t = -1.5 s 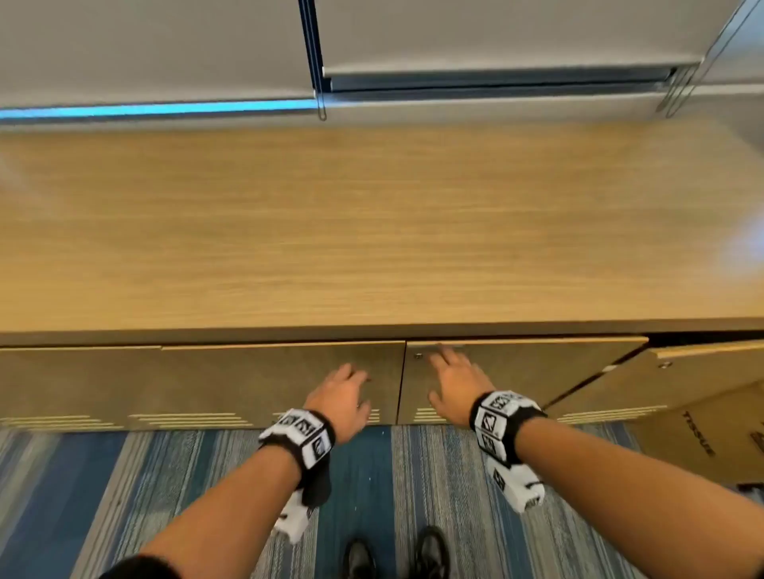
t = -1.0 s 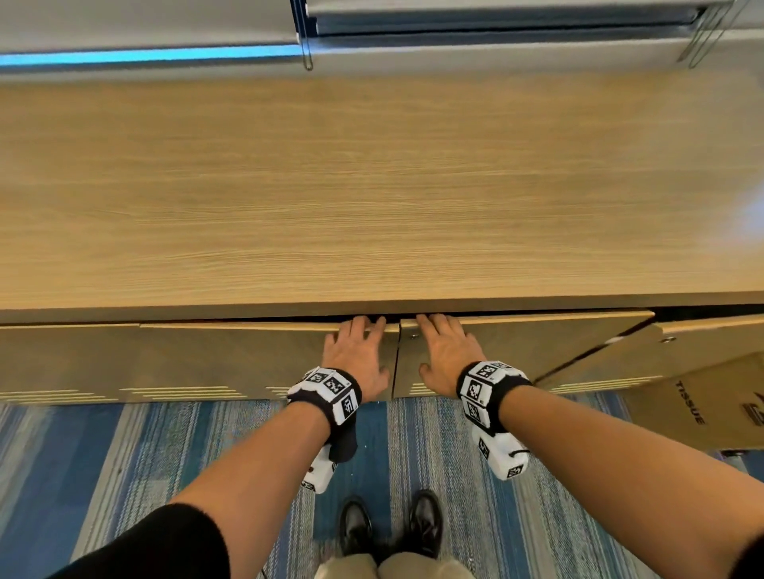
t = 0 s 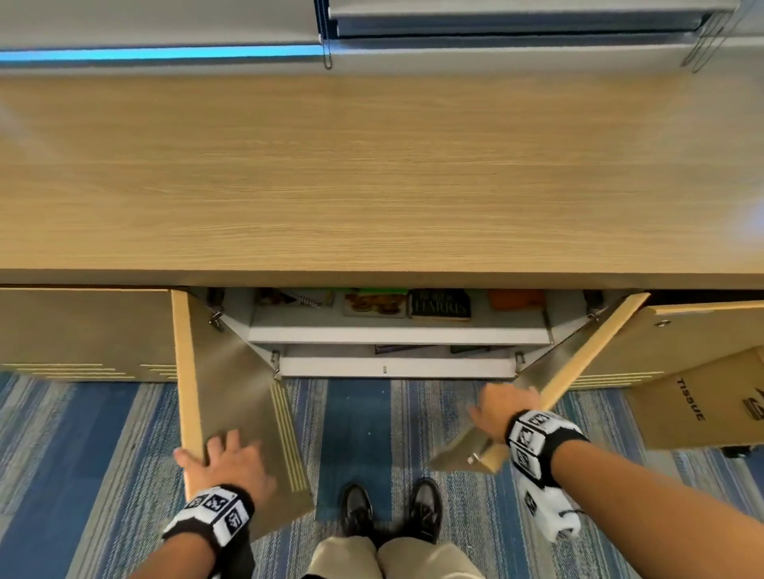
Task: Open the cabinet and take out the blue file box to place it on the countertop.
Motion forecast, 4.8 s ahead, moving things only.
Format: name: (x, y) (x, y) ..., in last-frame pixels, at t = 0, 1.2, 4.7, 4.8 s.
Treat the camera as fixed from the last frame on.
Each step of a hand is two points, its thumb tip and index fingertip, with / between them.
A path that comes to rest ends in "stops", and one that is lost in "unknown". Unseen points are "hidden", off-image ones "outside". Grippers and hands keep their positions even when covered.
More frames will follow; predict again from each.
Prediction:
wooden cabinet door: (236, 412) (169, 384) stops
wooden cabinet door with lock: (543, 382) (625, 428) hidden hidden
left hand: (271, 470)/(261, 439) (363, 300)/(365, 250) (317, 362)/(317, 359) (312, 357)/(313, 355)
right hand: (467, 401)/(489, 418) (456, 297)/(450, 242) (331, 339)/(338, 340) (324, 349)/(326, 345)

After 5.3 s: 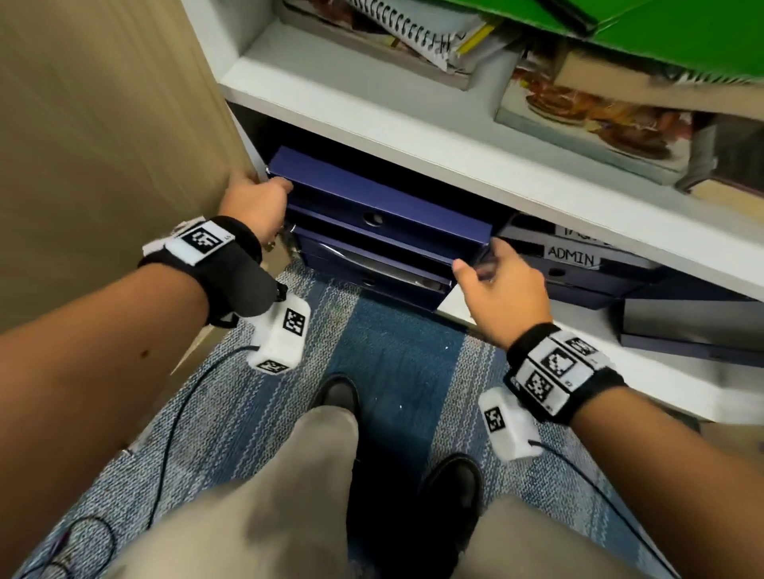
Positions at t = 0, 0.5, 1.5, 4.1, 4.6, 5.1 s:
blue file box with three drawers: (376, 227) (396, 245) (385, 269) hidden hidden hidden
left hand: (289, 184)/(268, 174) (287, 219)/(295, 211) (299, 376)/(293, 341) unknown
right hand: (461, 260)/(487, 245) (486, 281)/(495, 299) (526, 345)/(515, 251) unknown

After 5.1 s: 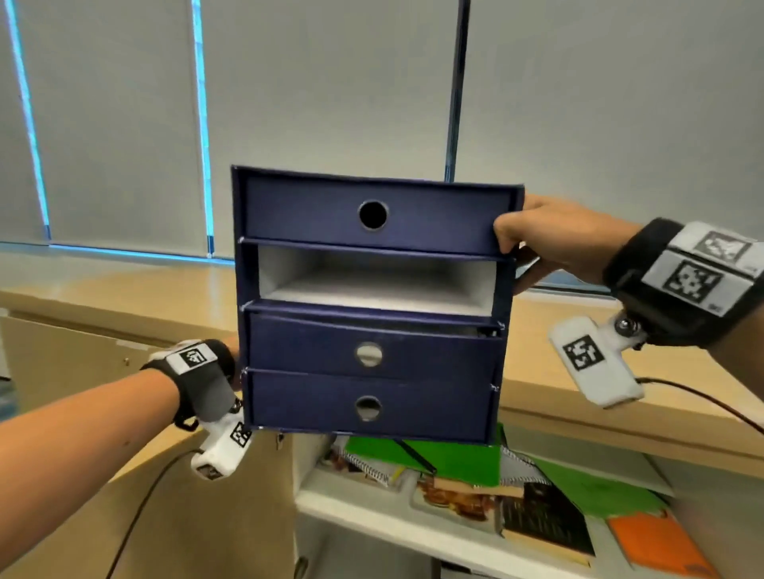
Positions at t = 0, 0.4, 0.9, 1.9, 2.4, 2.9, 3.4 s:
blue file box with three drawers: (374, 304) (373, 284) (317, 271) (298, 342) hidden hidden hidden
left hand: (260, 338)/(256, 350) (275, 317)/(301, 326) (294, 342)/(258, 295) outside outside outside outside
right hand: (500, 247)/(482, 249) (436, 296)/(435, 285) (364, 275)/(387, 267) outside outside outside (510, 575)/outside

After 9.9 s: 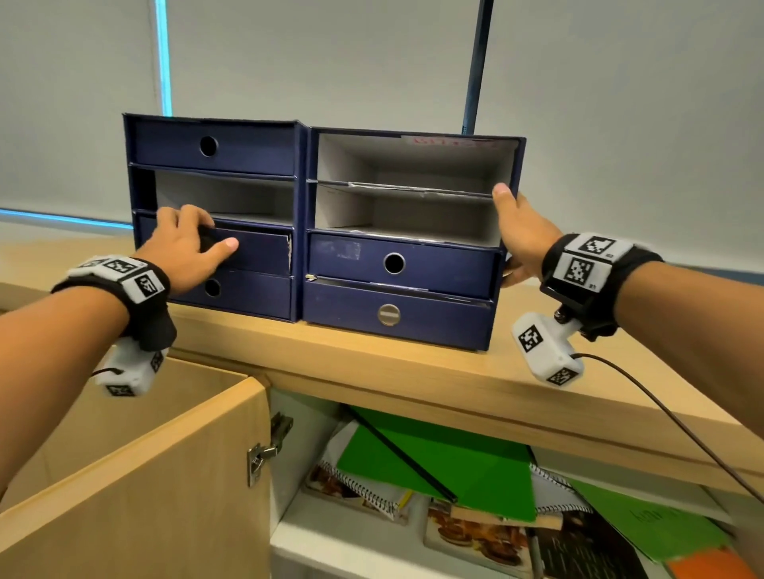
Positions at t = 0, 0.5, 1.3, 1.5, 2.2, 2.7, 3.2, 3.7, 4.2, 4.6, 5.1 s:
blue file box with three drawers: (215, 217) (225, 240) stops
blue labelled file box with two drawers: (408, 239) (399, 258) stops
loose blue drawer with white lining: hidden outside outside outside outside outside outside outside outside outside (613, 472)
left hand: (235, 244)/(209, 228) (327, 340)/(315, 288) outside outside outside outside outside outside outside outside unknown
right hand: (498, 186)/(509, 192) (481, 358)/(485, 341) outside outside outside outside outside outside outside outside unknown

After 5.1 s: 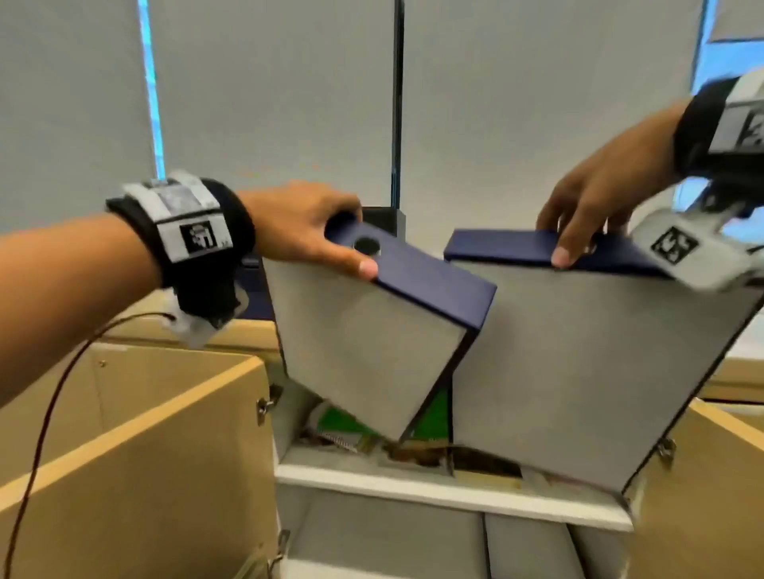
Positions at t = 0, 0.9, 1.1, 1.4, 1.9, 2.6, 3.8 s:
loose blue drawer with white lining: (370, 328) (236, 145) (214, 168) (215, 188) (223, 189) hidden hidden
loose blue drawer with white lining: (579, 352) (405, 112) (357, 150) (337, 190) (341, 191) hidden hidden
loose blue drawer with white lining: (531, 547) (531, 547) (531, 547) (531, 547) (531, 547) (531, 547) (517, 571)
left hand: (373, 269)/(358, 235) (249, 160)/(211, 130) (231, 185)/(193, 161) (224, 197)/(196, 176) (206, 206)/(208, 169) (396, 446)/(403, 442) (397, 561)/(399, 484)
right hand: (560, 272)/(566, 256) (402, 133)/(402, 99) (353, 167)/(352, 135) (324, 202)/(322, 175) (344, 204)/(347, 174) (497, 540)/(491, 534) outside

